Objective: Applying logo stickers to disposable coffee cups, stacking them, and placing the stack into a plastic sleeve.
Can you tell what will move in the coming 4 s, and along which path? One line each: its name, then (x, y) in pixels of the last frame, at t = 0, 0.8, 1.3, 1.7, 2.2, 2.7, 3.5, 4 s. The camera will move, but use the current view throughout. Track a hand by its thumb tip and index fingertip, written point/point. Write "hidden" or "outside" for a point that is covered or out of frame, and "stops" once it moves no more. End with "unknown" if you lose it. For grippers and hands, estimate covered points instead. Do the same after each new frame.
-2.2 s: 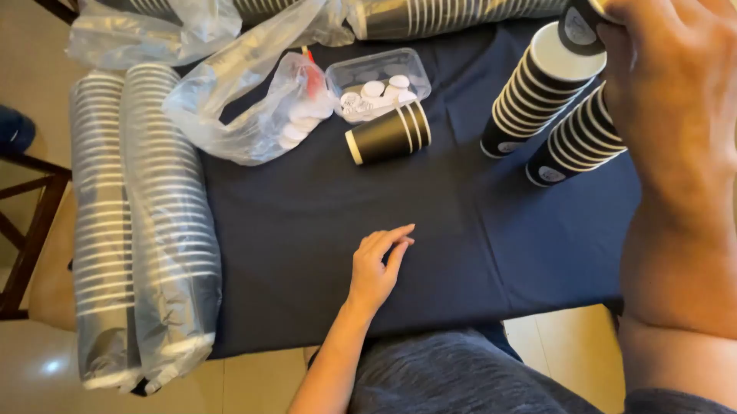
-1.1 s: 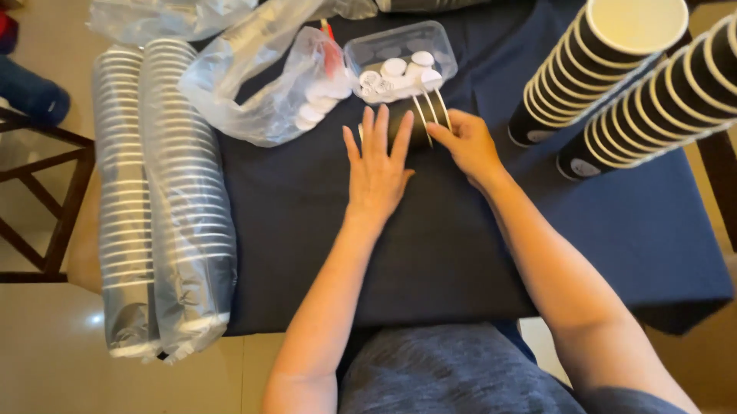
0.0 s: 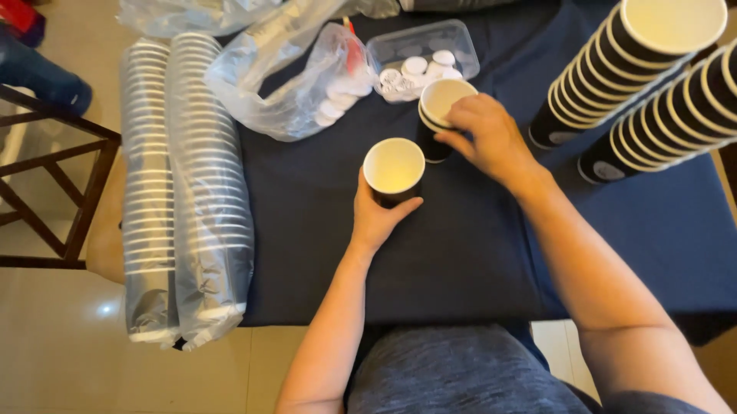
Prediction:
black paper cup: (394, 175) (423, 191) (428, 188) (428, 191) (427, 192) (436, 197) (420, 207) (440, 198)
two nested black paper cups: (443, 117) (416, 113) stops
round white logo sticker: hidden hidden hidden (396, 73) (442, 58) (475, 191) (484, 197) (467, 212)
left hand: (422, 202)/(377, 155) (431, 222)/(405, 154) (440, 233)/(419, 174) (440, 239)/(419, 173) (439, 229)/(416, 169) (447, 227)/(411, 158) (421, 237)/(430, 184) (446, 212)/(418, 166)
right hand: (438, 133)/(448, 125) (417, 59)/(415, 57) (395, 88)/(396, 71) (399, 76)/(404, 67) (439, 59)/(435, 52) (478, 191)/(481, 181) (487, 193)/(488, 175) (471, 205)/(468, 196)

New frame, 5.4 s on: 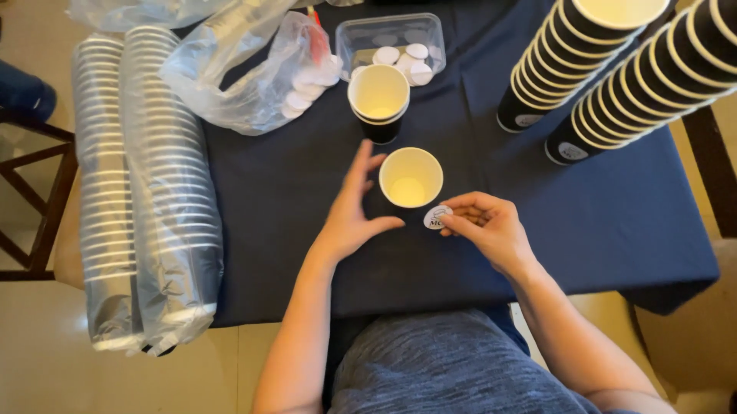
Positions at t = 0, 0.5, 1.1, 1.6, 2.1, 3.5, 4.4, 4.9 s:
round white logo sticker: (438, 217) (420, 244) (425, 249) (427, 257) stops
left hand: (404, 222)/(365, 141) (428, 247)/(423, 226) (432, 253)/(423, 218) (437, 257)/(432, 235) stops
right hand: (440, 220)/(441, 204) (429, 248)/(432, 225) (440, 248)/(442, 210) (446, 257)/(443, 203) (443, 264)/(438, 200) (443, 261)/(444, 194) (447, 261)/(443, 185) (448, 263)/(444, 187)

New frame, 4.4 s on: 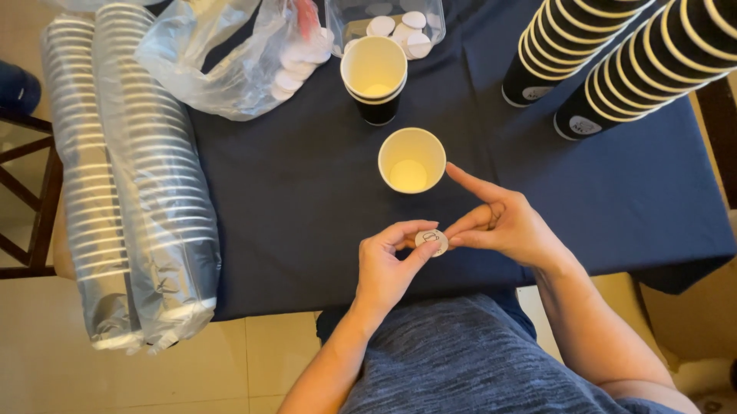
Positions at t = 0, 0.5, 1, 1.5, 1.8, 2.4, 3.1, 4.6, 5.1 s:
right hand: (453, 246)/(448, 166) (454, 248)/(449, 168) (453, 249)/(453, 166) (453, 242)/(461, 154) (451, 245)/(457, 157) stops

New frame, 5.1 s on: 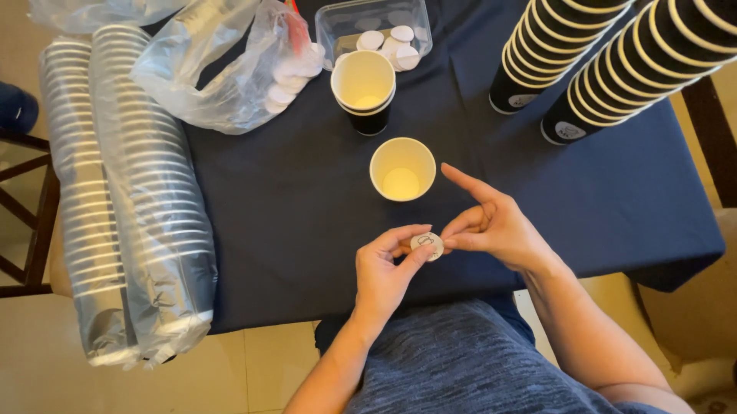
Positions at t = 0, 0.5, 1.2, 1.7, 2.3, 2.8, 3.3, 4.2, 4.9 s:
round white logo sticker: (426, 246) (425, 243) (425, 241) (417, 241) (415, 237) (400, 227) (383, 230) (395, 234) (423, 225)
round sticker backing paper: hidden hidden hidden hidden hidden (412, 235) (354, 29) hidden hidden
left hand: (435, 247)/(430, 223) (433, 243)/(426, 218) (435, 245)/(403, 213) (434, 253)/(417, 240) (423, 247)/(413, 241) (399, 238)/(397, 240) (364, 241)/(366, 228) (384, 247)/(372, 239) (425, 241)/(444, 267)
right hand: (446, 251)/(446, 170) (442, 245)/(448, 171) (446, 247)/(454, 170) (432, 254)/(449, 174) (426, 252)/(431, 175) (425, 237)/(430, 166) (368, 26)/outside (392, 59)/(396, 37) (429, 239)/(428, 241)

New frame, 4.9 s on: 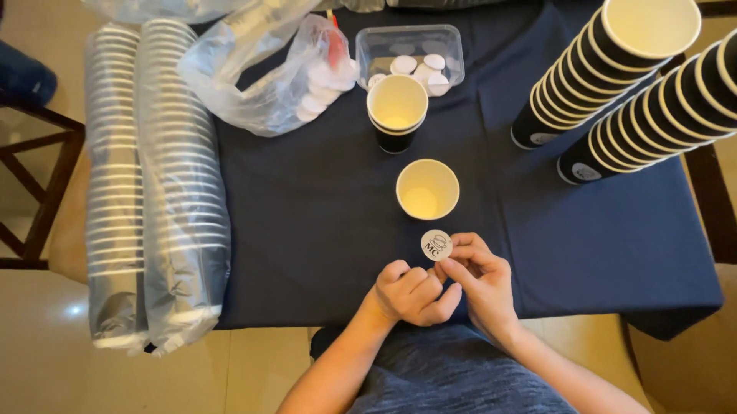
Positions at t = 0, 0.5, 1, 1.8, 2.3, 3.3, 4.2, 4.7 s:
black paper cup: (427, 191) (427, 191) (417, 191) (427, 210) (430, 205) (429, 207) (427, 207) (432, 210)
round white logo sticker: (436, 245) (468, 234) (472, 232) (442, 229) (440, 221) (437, 220) (435, 220) (439, 226)
left hand: (440, 261)/(457, 288) (437, 249)/(392, 203) (430, 229)/(407, 162) (427, 209)/(399, 167) (422, 203)/(397, 164) (437, 213)/(400, 165) (442, 212)/(400, 166) (443, 216)/(405, 169)
right hand: (441, 259)/(440, 261) (480, 241)/(478, 245) (488, 232)/(481, 239) (458, 229)/(456, 233) (454, 223)/(451, 222) (448, 220)/(447, 220) (444, 222)/(446, 221) (439, 222)/(454, 229)

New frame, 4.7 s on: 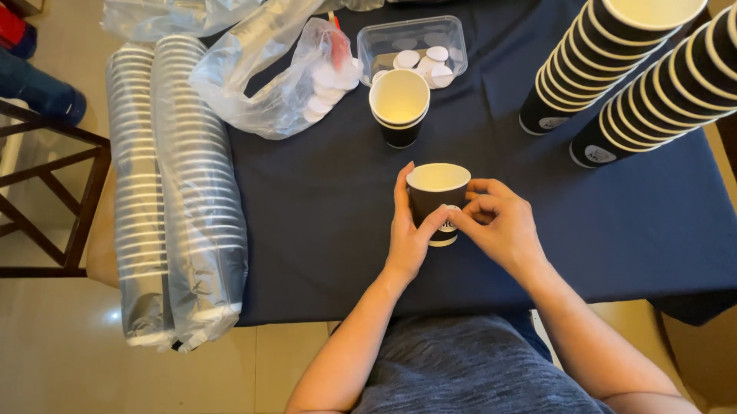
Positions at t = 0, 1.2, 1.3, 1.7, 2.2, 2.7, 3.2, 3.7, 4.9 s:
black paper cup: (439, 202) (447, 213) (445, 212) (446, 211) (450, 215) (452, 218) (452, 219) (473, 218) outside
round white logo sticker: (447, 219) (451, 224) (449, 223) (452, 227) (455, 228) (454, 230) (452, 231) (470, 238) outside
left hand: (450, 208)/(410, 164) (432, 199)/(421, 169) (431, 198)/(419, 167) (431, 200)/(418, 169) (433, 199)/(427, 167) (434, 201)/(430, 172) (431, 202)/(430, 169) (444, 217)/(438, 167) (450, 230)/(456, 208)
right hand: (447, 214)/(463, 220) (452, 219)/(462, 169) (447, 229)/(462, 165) (439, 223)/(453, 174) (436, 249)/(457, 181) (455, 214)/(460, 187) (454, 251)/(462, 169) (495, 219)/(486, 210) outside

